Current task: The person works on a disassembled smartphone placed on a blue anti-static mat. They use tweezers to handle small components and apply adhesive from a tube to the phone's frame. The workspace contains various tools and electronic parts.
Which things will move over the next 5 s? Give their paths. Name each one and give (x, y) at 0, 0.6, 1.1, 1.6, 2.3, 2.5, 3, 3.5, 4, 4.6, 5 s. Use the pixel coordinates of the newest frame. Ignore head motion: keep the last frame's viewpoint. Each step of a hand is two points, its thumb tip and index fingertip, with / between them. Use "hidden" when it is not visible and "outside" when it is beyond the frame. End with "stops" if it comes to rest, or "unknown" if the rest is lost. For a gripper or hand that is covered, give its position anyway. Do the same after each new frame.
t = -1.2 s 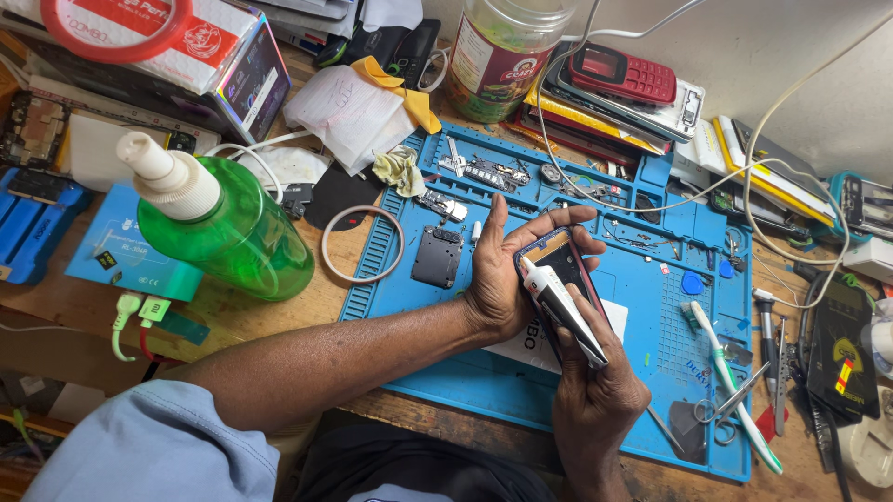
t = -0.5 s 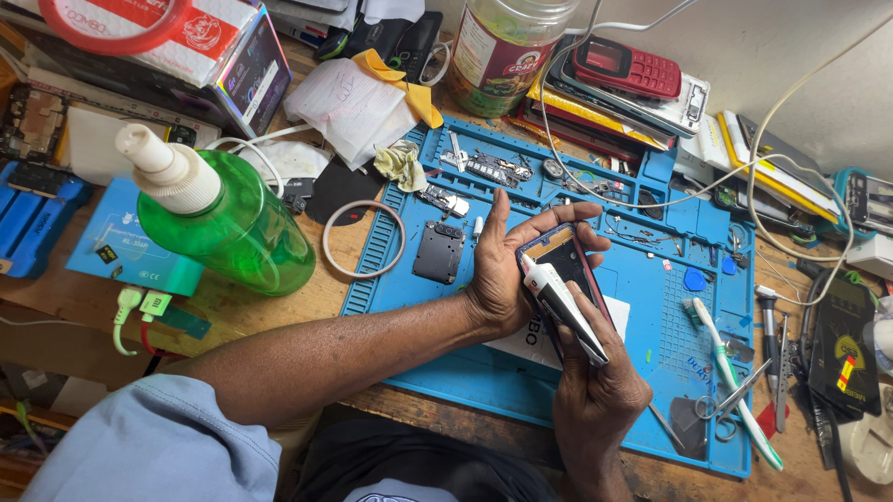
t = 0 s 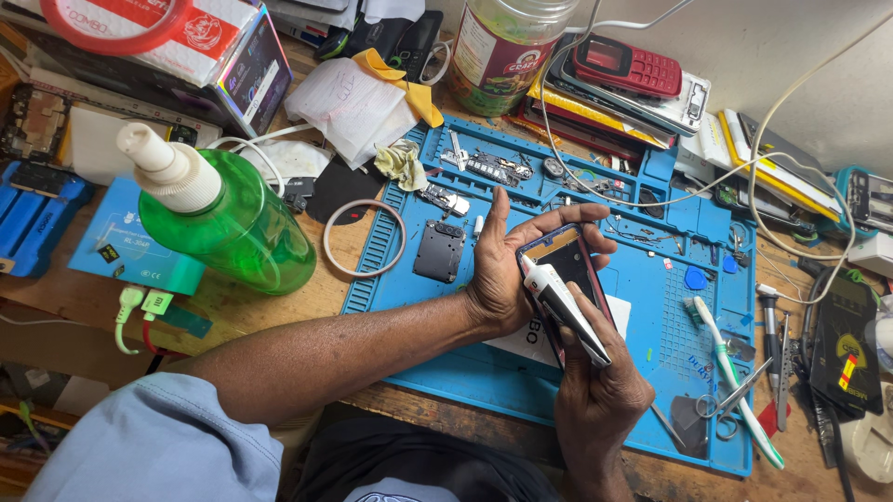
white and black adhesive tube: (568, 311) (568, 312) (571, 312) (572, 317) (570, 319) (580, 318) (573, 317) (574, 320) (574, 321) (578, 326) (579, 329)
right hand: (566, 328)/(577, 302) (568, 328)/(578, 302) (569, 330)/(582, 302) (570, 333)/(583, 304) (573, 335)/(583, 309) (581, 333)/(591, 308) (574, 336)/(586, 309) (575, 336)/(585, 310) (577, 336)/(585, 311) (580, 339)/(589, 316) (581, 344)/(592, 321)

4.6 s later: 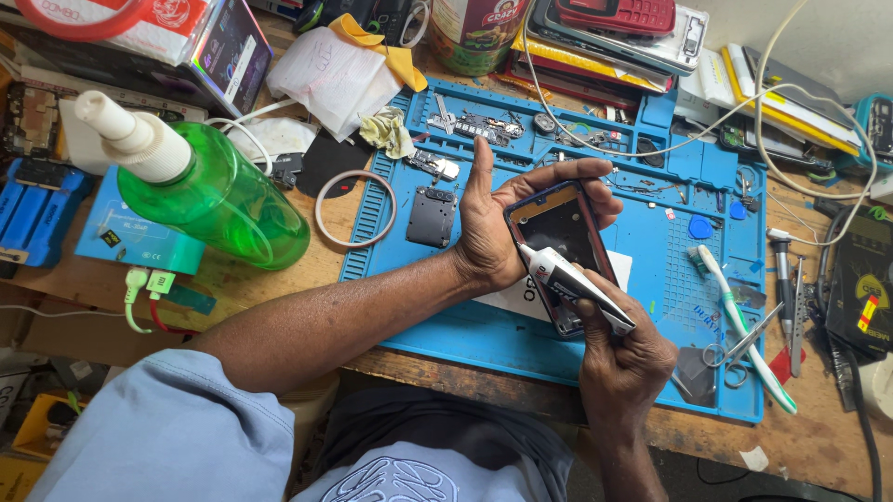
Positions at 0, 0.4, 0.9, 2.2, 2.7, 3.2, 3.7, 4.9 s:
white and black adhesive tube: (578, 289) (580, 292) (581, 294) (584, 304) (587, 310) (589, 316) (590, 320) (592, 331)
left hand: (463, 135)/(600, 171) (465, 134)/(600, 171) (464, 134)/(599, 169) (465, 134)/(596, 171) (465, 132)/(596, 169) (466, 133)/(596, 169) (463, 133)/(595, 163) (459, 138)/(582, 163)
right hand: (580, 303)/(590, 278) (582, 307)/(593, 283) (582, 312)/(594, 288) (585, 320)/(595, 297) (587, 326)/(599, 303) (591, 330)/(601, 307) (592, 334)/(603, 311) (595, 348)/(607, 326)

